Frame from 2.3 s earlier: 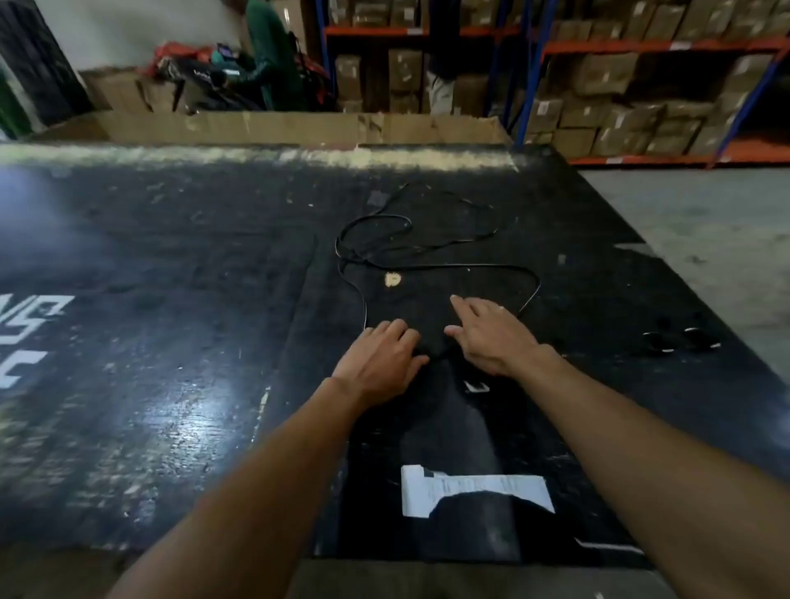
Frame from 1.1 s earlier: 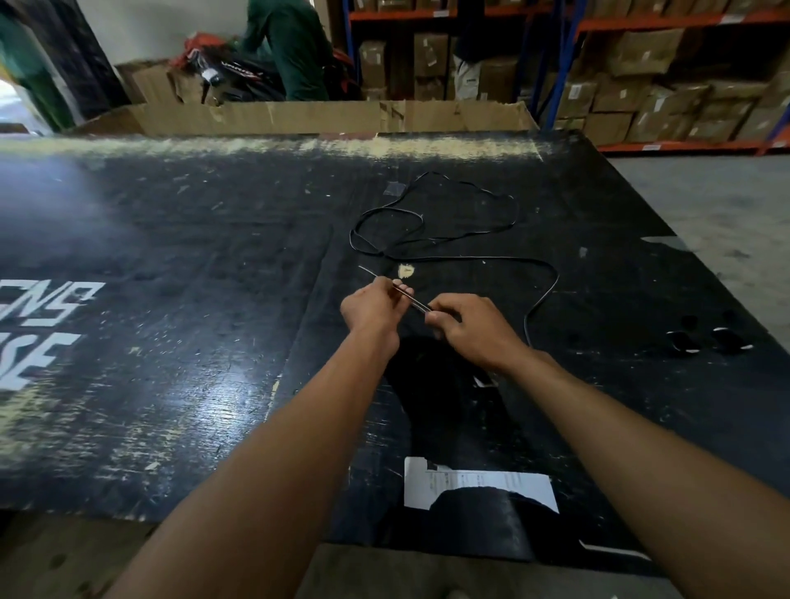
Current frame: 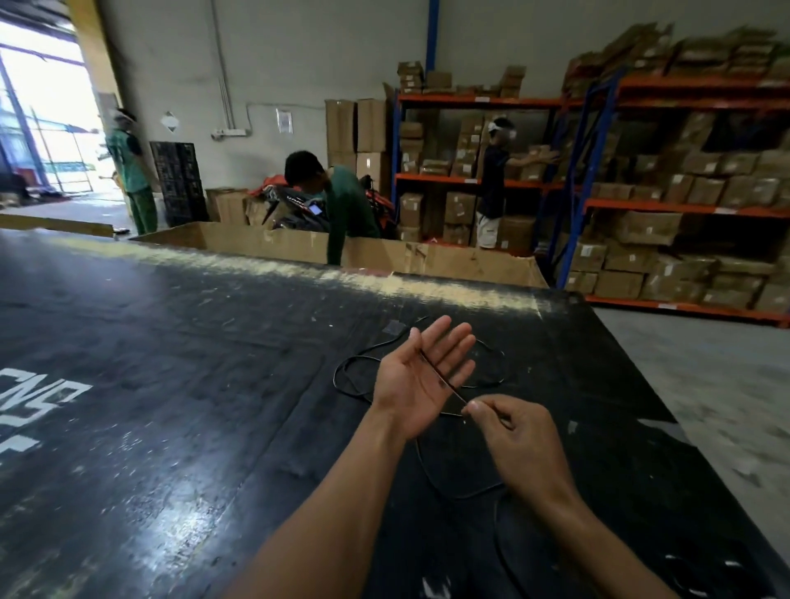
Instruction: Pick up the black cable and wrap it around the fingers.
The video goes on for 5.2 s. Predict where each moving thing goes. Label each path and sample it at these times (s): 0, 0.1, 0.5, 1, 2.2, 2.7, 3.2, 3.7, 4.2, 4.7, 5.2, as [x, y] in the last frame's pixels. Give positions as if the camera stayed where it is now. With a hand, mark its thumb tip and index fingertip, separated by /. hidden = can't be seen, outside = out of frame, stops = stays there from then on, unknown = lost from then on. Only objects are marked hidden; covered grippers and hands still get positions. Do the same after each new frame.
black cable: [434, 401] [437, 398] [435, 394] [444, 397] [444, 409] [433, 403] [419, 385] [414, 380] [422, 401] [419, 391] [380, 336]
left hand: [417, 333]/[451, 327] [414, 331]/[444, 325] [390, 313]/[415, 301] [402, 311]/[423, 298] [421, 391]/[445, 397] [368, 330]/[387, 326] [345, 283]/[373, 270] [401, 305]/[431, 292] [422, 340]/[446, 328] [406, 348]/[424, 341] [344, 270]/[371, 261]
right hand: [471, 400]/[463, 417] [473, 392]/[463, 414] [441, 418]/[448, 458] [465, 417]/[471, 451] [460, 320]/[487, 322] [439, 314]/[454, 328] [420, 420]/[416, 446] [441, 382]/[432, 394] [432, 311]/[433, 316] [441, 280]/[449, 282] [417, 382]/[416, 405]

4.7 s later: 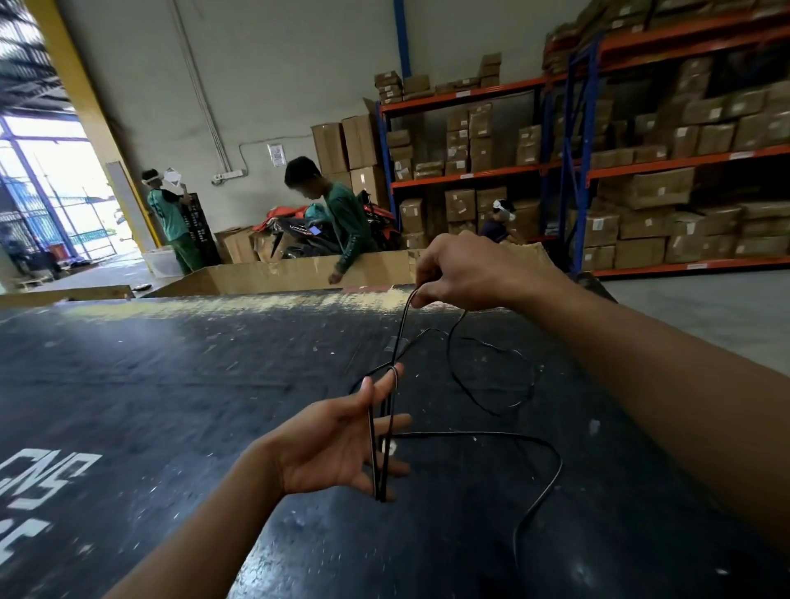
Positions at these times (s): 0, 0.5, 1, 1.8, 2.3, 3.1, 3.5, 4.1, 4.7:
black cable: [407, 420] [355, 369] [360, 370] [403, 445] [375, 416] [351, 374] [368, 417] [374, 439] [336, 379]
left hand: [378, 380]/[402, 367] [303, 307]/[332, 291] [307, 302]/[337, 284] [390, 391]/[422, 375] [355, 359]/[385, 353] [305, 300]/[336, 284] [349, 348]/[386, 329] [362, 382]/[388, 367] [307, 318]/[336, 314]
right hand: [406, 300]/[416, 300] [392, 418]/[395, 443] [386, 462]/[374, 482] [424, 324]/[420, 329] [393, 330]/[395, 335] [379, 456]/[381, 479] [390, 409]/[382, 412] [389, 319]/[390, 324] [361, 448]/[375, 465]

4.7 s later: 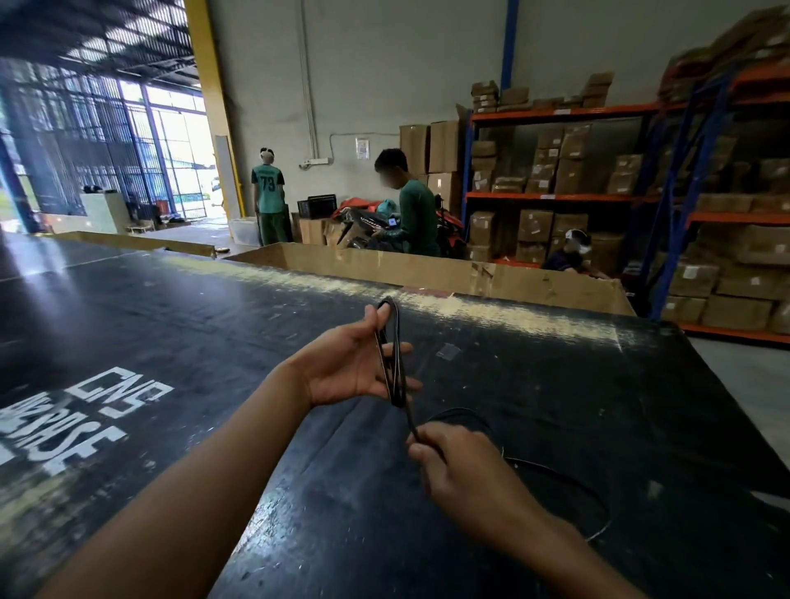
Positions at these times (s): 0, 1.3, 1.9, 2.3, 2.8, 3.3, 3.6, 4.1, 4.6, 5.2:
black cable: [397, 371] [432, 430] [390, 343] [390, 388] [399, 448] [363, 349] [374, 339] [407, 342] [428, 448] [396, 391]
left hand: [382, 306]/[408, 309] [447, 374]/[475, 381] [379, 286]/[397, 303] [391, 324]/[429, 313] [419, 393]/[451, 409] [354, 303]/[370, 316] [364, 285]/[390, 300] [393, 277]/[438, 265] [444, 381]/[494, 377] [398, 342]/[425, 366]
right hand: [411, 442]/[420, 462] [477, 318]/[485, 312] [400, 445]/[401, 473] [427, 427]/[430, 439] [445, 328]/[461, 335] [419, 419]/[435, 448] [382, 489]/[378, 516] [389, 456]/[402, 489] [462, 360]/[463, 368] [446, 344]/[448, 362]

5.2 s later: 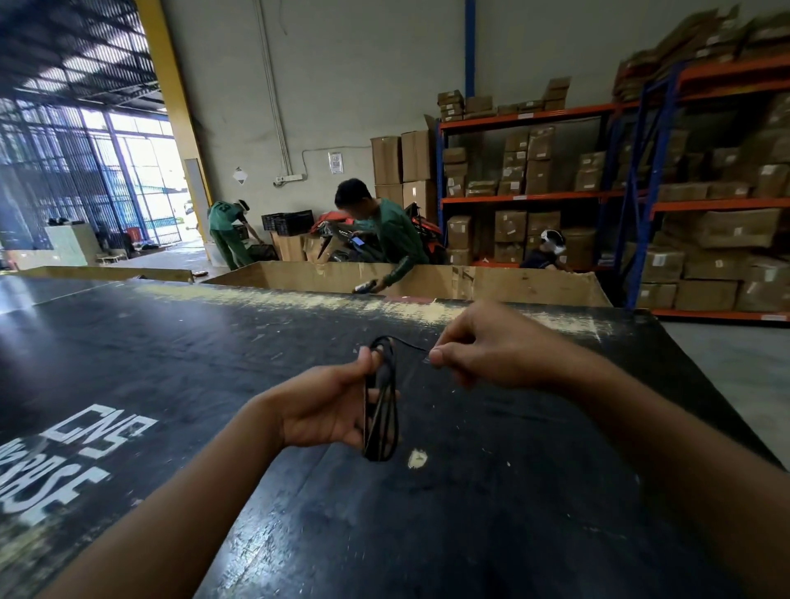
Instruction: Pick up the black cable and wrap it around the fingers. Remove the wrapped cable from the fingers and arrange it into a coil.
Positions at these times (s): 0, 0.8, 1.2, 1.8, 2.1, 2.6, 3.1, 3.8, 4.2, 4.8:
black cable: [383, 401] [388, 375] [425, 468] [420, 424] [435, 401] [436, 373] [449, 368] [487, 404] [488, 412] [494, 421]
left hand: [381, 354]/[410, 375] [379, 305]/[413, 293] [435, 397]/[474, 394] [420, 371]/[455, 393] [419, 344]/[461, 370] [418, 333]/[462, 359] [437, 342]/[474, 363] [451, 339]/[473, 354] [461, 350]/[487, 363] [474, 354]/[489, 368]
right hand: [427, 352]/[431, 368] [410, 470]/[410, 487] [457, 372]/[453, 369] [433, 342]/[441, 340] [434, 355]/[443, 357] [416, 383]/[431, 339] [446, 375]/[445, 338] [498, 366]/[486, 340] [507, 375]/[488, 353] [513, 378]/[498, 367]

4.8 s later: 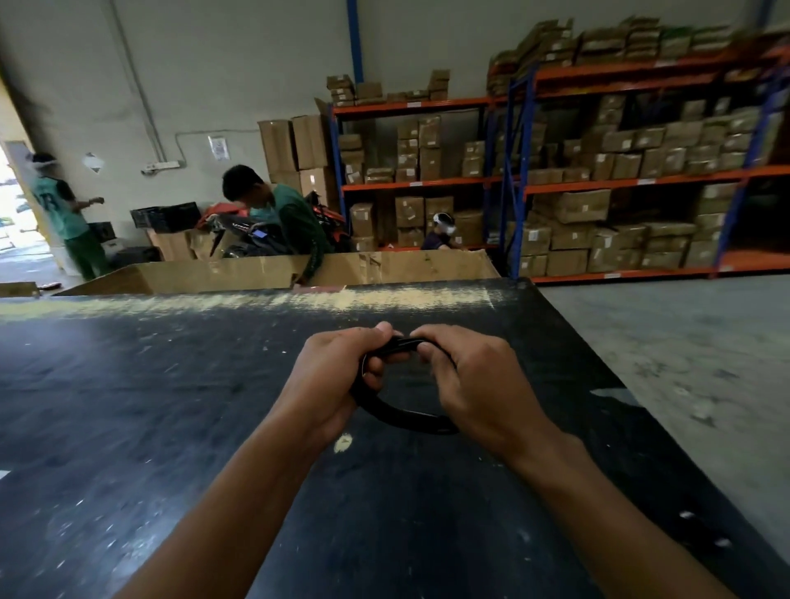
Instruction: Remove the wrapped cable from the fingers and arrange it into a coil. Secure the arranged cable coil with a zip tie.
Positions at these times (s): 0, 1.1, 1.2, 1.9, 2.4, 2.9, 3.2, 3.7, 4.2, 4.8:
black cable: [410, 385] outside [583, 585] [610, 508] [581, 498] [587, 487] [580, 490] [553, 492] [520, 449] [511, 439]
black cable tie strap: hidden hidden hidden hidden hidden hidden [653, 544] [652, 528] [598, 428] [523, 452]
left hand: [386, 327]/[401, 338] [517, 523]/[534, 531] [537, 505]/[550, 514] [564, 441]/[574, 453] [541, 442]/[550, 446] [549, 427]/[556, 433] [539, 431]/[545, 436] [515, 442]/[521, 444] [490, 413]/[495, 414] [479, 400]/[483, 403]
right hand: [422, 342]/[408, 334] [570, 540]/[563, 551] [593, 526]/[586, 537] [612, 452]/[605, 456] [586, 443]/[580, 447] [592, 433]/[585, 438] [599, 426]/[593, 433] [634, 544]/[667, 521] [586, 441]/[595, 435] [536, 465]/[524, 446]

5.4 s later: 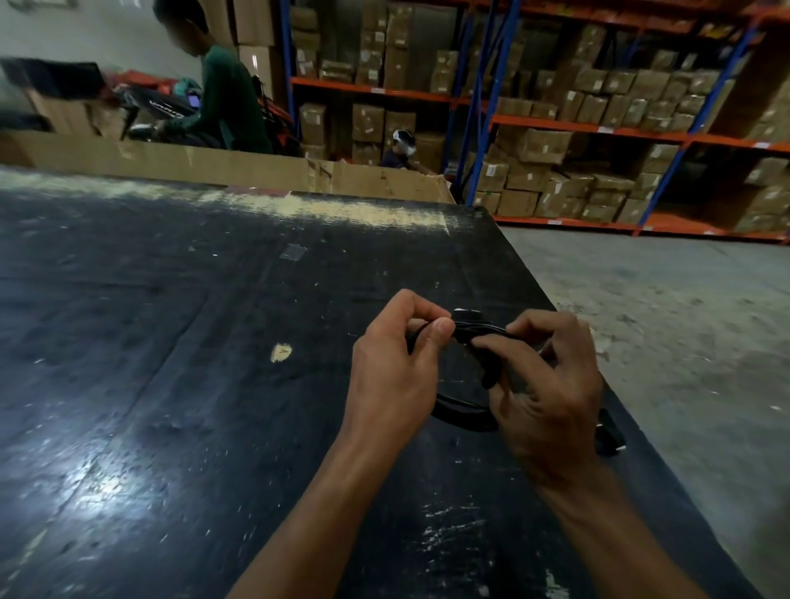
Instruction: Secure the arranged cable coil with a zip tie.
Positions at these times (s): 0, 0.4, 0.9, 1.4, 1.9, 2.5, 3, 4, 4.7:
black cable: [467, 377] [454, 352] [447, 349] [440, 353] [465, 364] [459, 354] [458, 358] [442, 337] [483, 410]
black cable tie strap: [475, 336] [461, 311] [449, 308] [446, 318] [472, 330] [475, 317] [477, 302] [449, 323] [479, 451]
left hand: [447, 319]/[449, 325] [437, 300]/[439, 302] [431, 317]/[435, 314] [426, 323]/[428, 321] [454, 329]/[455, 328] [454, 311]/[448, 307] [438, 306]/[444, 299] [402, 318]/[409, 323] [470, 353]/[478, 397]
right hand: [485, 342]/[489, 333] [471, 329]/[471, 315] [465, 306]/[459, 297] [458, 313]/[453, 305] [477, 325]/[462, 327] [474, 315]/[472, 321] [488, 282]/[480, 312] [472, 360]/[463, 331] [506, 370]/[504, 383]

